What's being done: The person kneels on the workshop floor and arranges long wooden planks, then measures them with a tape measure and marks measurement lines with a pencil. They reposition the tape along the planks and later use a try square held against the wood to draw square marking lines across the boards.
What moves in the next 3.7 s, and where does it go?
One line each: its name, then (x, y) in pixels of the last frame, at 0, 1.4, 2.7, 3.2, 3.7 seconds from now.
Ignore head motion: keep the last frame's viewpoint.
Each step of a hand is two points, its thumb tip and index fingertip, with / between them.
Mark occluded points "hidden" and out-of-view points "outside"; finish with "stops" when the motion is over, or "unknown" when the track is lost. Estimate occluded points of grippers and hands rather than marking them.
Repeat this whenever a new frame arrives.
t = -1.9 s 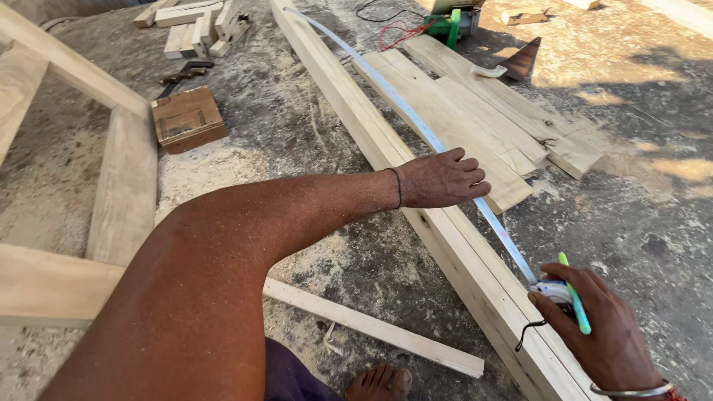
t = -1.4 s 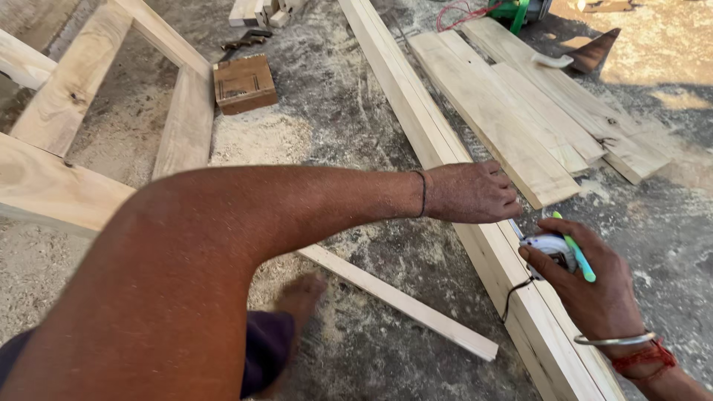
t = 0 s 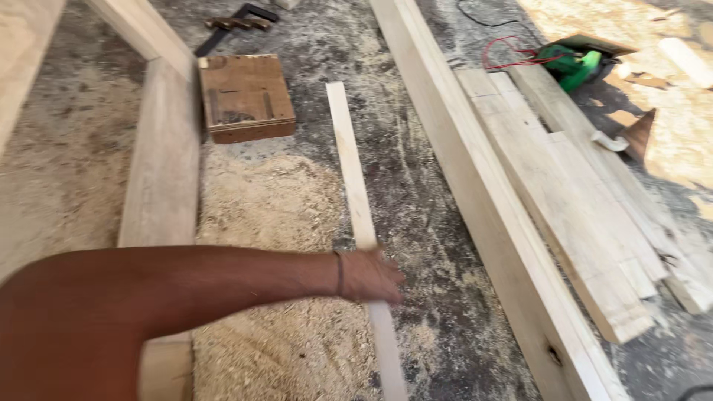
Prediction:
white tape measure: hidden (420, 203) (391, 147) stops
green and blue pen: hidden (427, 194) (410, 160) (400, 179) (398, 189)
thin wooden strip: (365, 239) (163, 226) (163, 226) (163, 226) hidden
left hand: (370, 301)/(382, 305) (257, 248)/(261, 241) (316, 88)/(319, 80) (225, 56)/(207, 48) (230, 63)/(206, 59)
right hand: (663, 304)/(692, 284) (418, 207)/(420, 186) (397, 176)/(396, 150) (387, 198)/(387, 166) (383, 206)/(385, 178)

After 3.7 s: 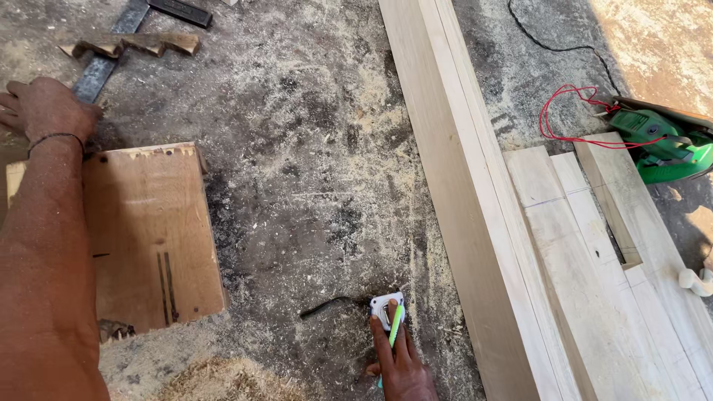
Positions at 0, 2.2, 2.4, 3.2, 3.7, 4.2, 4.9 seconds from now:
green and blue pen: (392, 338) outside outside outside outside outside outside
black metal try square: (109, 53) outside outside outside outside outside outside
right hand: (366, 363)/(373, 315) outside outside outside outside outside outside

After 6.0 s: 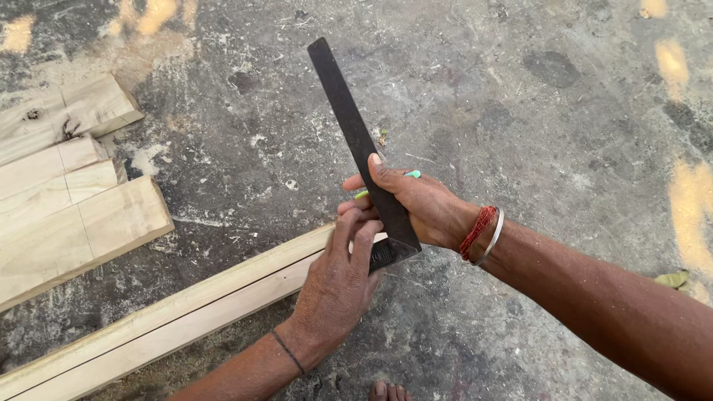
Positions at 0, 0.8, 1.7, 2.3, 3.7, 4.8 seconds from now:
green and blue pen: (388, 185) (439, 264) (431, 276) (433, 276) (439, 221) (430, 256)
black metal try square: (363, 150) (372, 185) (368, 173) (367, 170) (374, 173) (367, 171)
left hand: (384, 280)/(376, 227) (380, 278)/(399, 248) (389, 277)/(396, 220) (391, 278)/(396, 223) (394, 276)/(399, 220) (390, 278)/(393, 221)
right hand: (376, 163)/(351, 192) (434, 239)/(421, 252) (422, 246)/(404, 254) (423, 250)/(404, 254) (425, 224)/(416, 214) (419, 246)/(407, 259)

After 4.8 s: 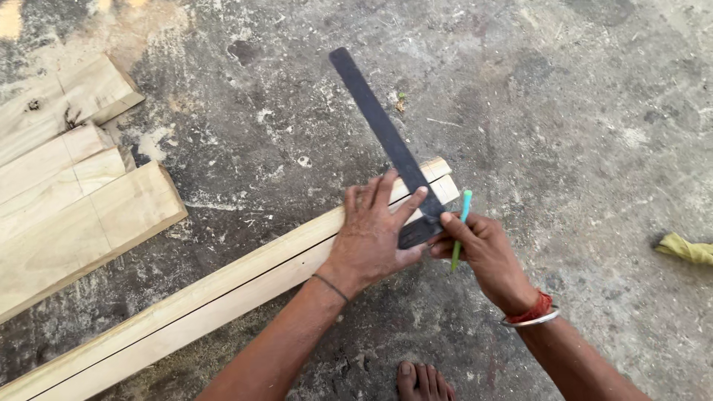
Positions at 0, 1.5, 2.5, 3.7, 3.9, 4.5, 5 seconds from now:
green and blue pen: (461, 228) (395, 264) (388, 210) (393, 257) (397, 257) outside outside
black metal try square: (388, 138) (325, 169) (329, 171) (329, 168) (329, 182) outside outside
left hand: (418, 254)/(418, 192) (357, 287)/(357, 228) (359, 287)/(360, 228) (360, 282)/(362, 225) (363, 284)/(361, 224) (31, 96)/outside outside
right hand: (448, 218)/(436, 233) (384, 255)/(370, 266) (379, 217)/(371, 200) (386, 247)/(378, 264) (379, 249)/(372, 264) outside outside

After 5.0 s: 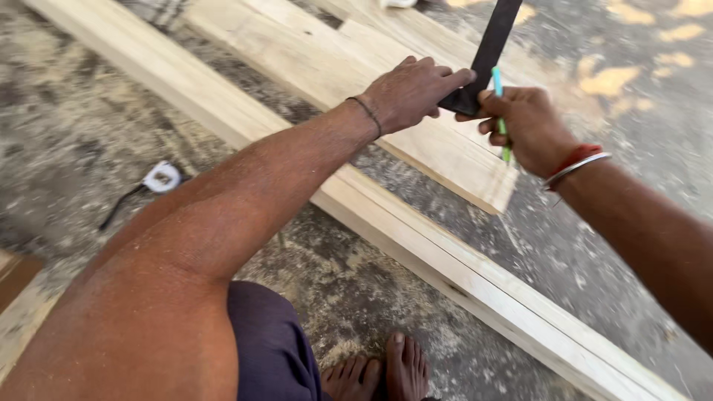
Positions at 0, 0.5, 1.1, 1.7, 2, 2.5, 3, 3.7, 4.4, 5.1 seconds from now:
green and blue pen: (501, 115) (232, 50) (308, 105) outside outside outside outside outside outside outside
black metal try square: (496, 36) outside (326, 40) outside outside outside outside outside outside outside
left hand: (437, 108)/(467, 77) (174, 51)/(184, 50) (268, 90)/(269, 96) (253, 50)/(261, 46) (245, 34)/(255, 26) outside outside outside outside outside
right hand: (487, 95)/(474, 110) (220, 52)/(215, 65) (294, 96)/(289, 108) outside/(329, 13) outside outside outside outside outside outside

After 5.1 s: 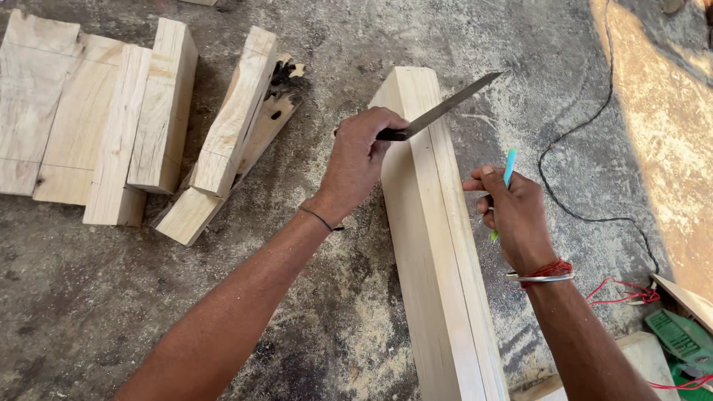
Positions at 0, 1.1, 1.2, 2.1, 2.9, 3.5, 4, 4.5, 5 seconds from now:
green and blue pen: (502, 194) (483, 194) (484, 192) (475, 171) (530, 143) (463, 140) (461, 143) (525, 149) (468, 144)
black metal try square: (440, 110) (472, 164) (473, 164) (464, 135) stops
left hand: (396, 133)/(408, 123) (414, 188)/(413, 193) (412, 187)/(412, 192) (402, 155)/(403, 160) stops
right hand: (490, 169)/(475, 179) (472, 168)/(464, 184) (472, 167)/(464, 183) (459, 150)/(453, 162) (531, 126)/(494, 148) (455, 134)/(440, 142) (457, 137)/(445, 141) (513, 138)/(497, 146) (461, 136)/(447, 143)

